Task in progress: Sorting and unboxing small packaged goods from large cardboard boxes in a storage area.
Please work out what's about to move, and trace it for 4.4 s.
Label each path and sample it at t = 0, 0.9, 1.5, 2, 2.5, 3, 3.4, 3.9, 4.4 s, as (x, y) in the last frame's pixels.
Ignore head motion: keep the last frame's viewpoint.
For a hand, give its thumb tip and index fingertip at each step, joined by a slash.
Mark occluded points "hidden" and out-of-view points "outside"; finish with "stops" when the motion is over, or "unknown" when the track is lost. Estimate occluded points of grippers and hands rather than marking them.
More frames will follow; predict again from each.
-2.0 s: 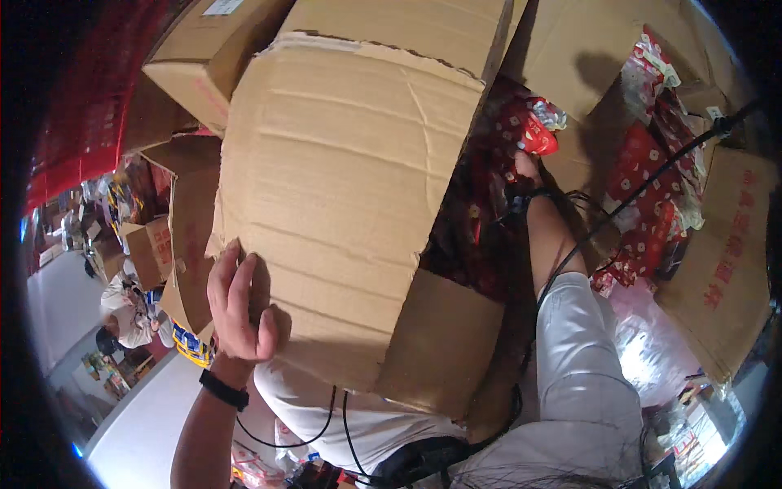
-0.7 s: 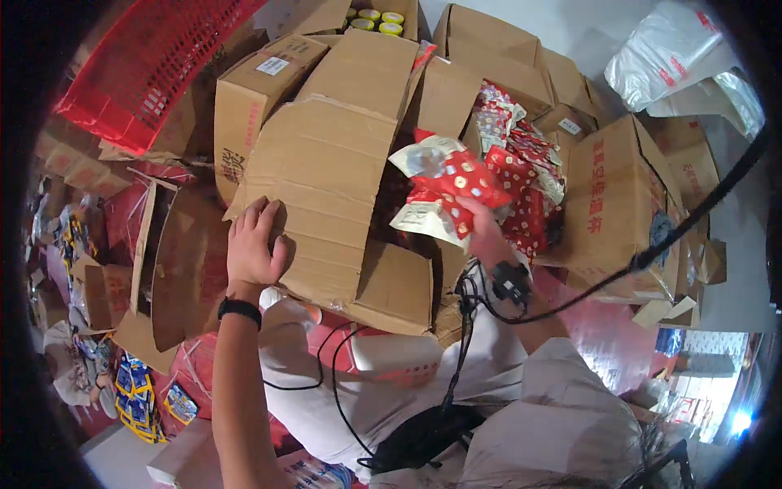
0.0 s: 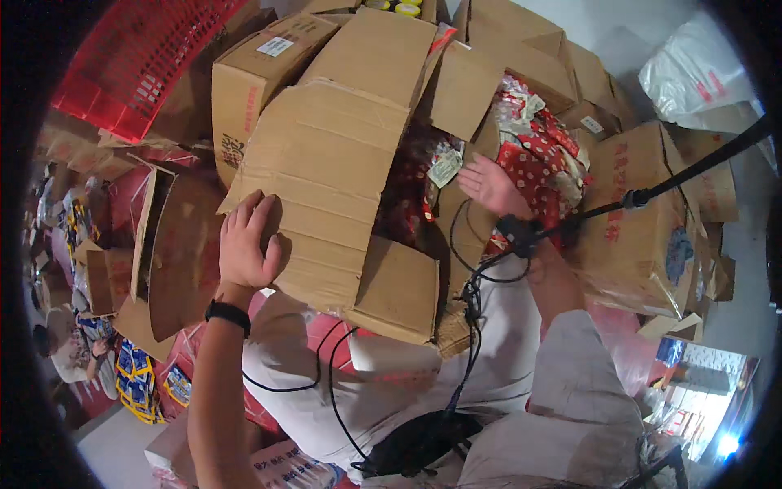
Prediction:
red patterned snack packets: hidden (422, 171) (440, 178) (561, 168) (540, 156) stops
left hand: (274, 240)/(269, 197) (263, 260)/(254, 217) (270, 242)/(266, 199) (271, 231)/(262, 192) (270, 237)/(262, 195) (261, 255)/(250, 214) (252, 266)/(234, 223) (243, 265)/(220, 224) (241, 267)/(220, 224)
right hand: (474, 161)/(464, 164) (434, 173)/(442, 156) (442, 178)/(436, 172) (572, 203)/(578, 192) (477, 156)/(471, 154) (402, 185)/(407, 182) (413, 177)/(415, 174) (423, 179)/(416, 172) (401, 165)/(403, 162)

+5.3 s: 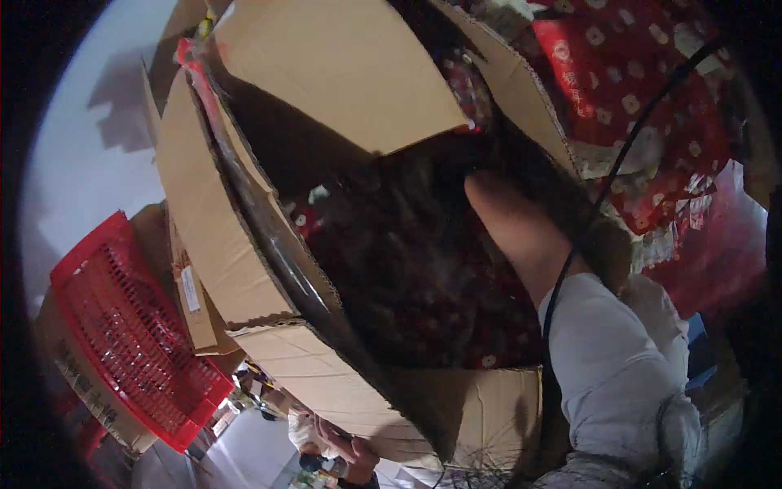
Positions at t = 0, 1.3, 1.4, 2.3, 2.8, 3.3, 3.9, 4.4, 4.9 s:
red patterned snack packets: hidden outside (608, 487) outside outside outside hidden hidden hidden
red patterned snack packet: hidden hidden hidden hidden (495, 170) (499, 181) outside stops
left hand: (357, 438)/(318, 416) (352, 417)/(318, 401) (352, 416)/(319, 400) (354, 421)/(320, 404) (360, 428)/(326, 408) (353, 423)/(322, 404) (354, 423)/(321, 405) (355, 430)/(325, 408) (352, 435)/(320, 410)
right hand: (422, 140)/(423, 131) (670, 464)/(686, 356) unknown

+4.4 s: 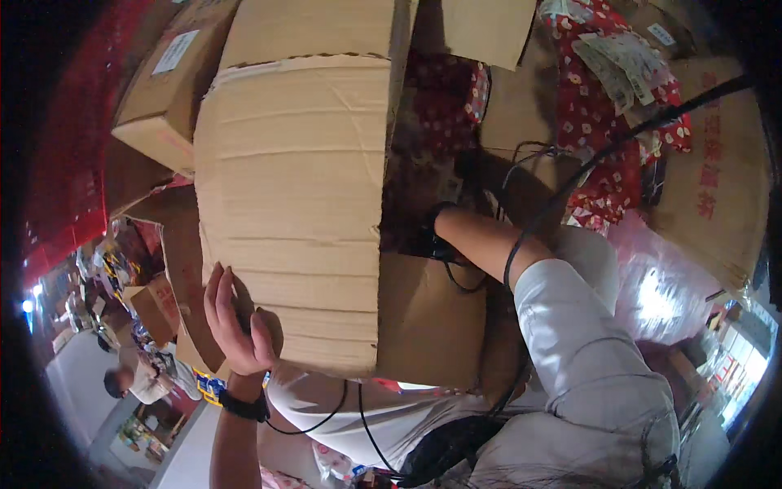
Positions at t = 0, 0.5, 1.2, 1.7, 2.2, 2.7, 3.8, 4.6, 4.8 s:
red patterned snack packets: hidden (416, 177) (448, 134) (623, 79) stops
left hand: (254, 313)/(226, 270) (248, 319)/(217, 274) (255, 305)/(226, 264) (246, 293)/(217, 257) (235, 294)/(212, 259) (248, 298)/(216, 261) (257, 314)/(223, 273) (252, 323)/(217, 280) (252, 322)/(217, 278)
right hand: (393, 188)/(403, 167) (403, 166)/(407, 152) (445, 131)/(430, 118) (664, 101)/(648, 79) (648, 90)/(630, 75) (490, 92)/(473, 94) (446, 178)/(448, 177) (423, 203)/(420, 203) (416, 205)/(414, 203)

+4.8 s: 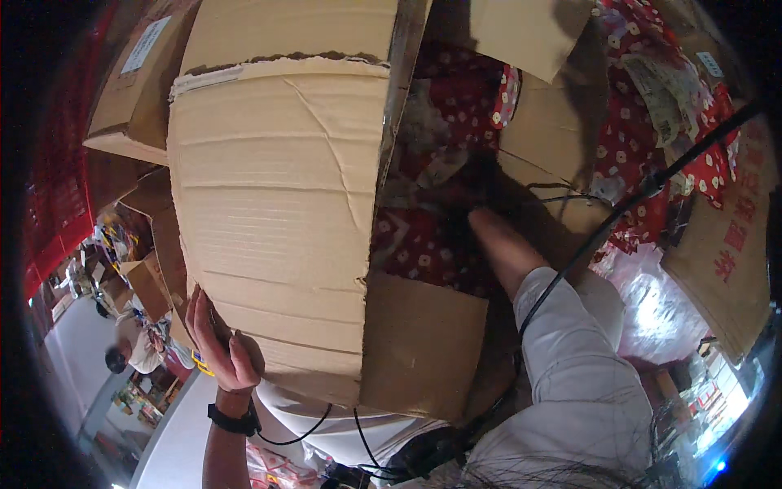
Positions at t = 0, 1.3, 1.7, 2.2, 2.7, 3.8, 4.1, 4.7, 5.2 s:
shiny red patterned snack packet: (434, 177) (526, 105) (699, 89) (649, 59) (649, 59) (649, 59) (649, 59) hidden hidden
shiny red patterned snack packet: hidden hidden hidden hidden hidden (441, 136) (477, 135) (729, 111) (718, 143)
left hand: (235, 338)/(200, 291) (231, 309)/(202, 274) (231, 315)/(201, 278) (232, 316)/(202, 280) (237, 320)/(207, 282) (235, 325)/(202, 284) (234, 315)/(204, 281) (229, 297)/(204, 264) (268, 344)/(225, 321)
right hand: (422, 199)/(420, 195) (551, 113)/(544, 70) (723, 127)/(721, 104) (624, 143)/(640, 119) (438, 193)/(447, 163) (431, 173)/(443, 156) (484, 140)/(484, 141) (724, 106)/(697, 90) (570, 115)/(571, 102)

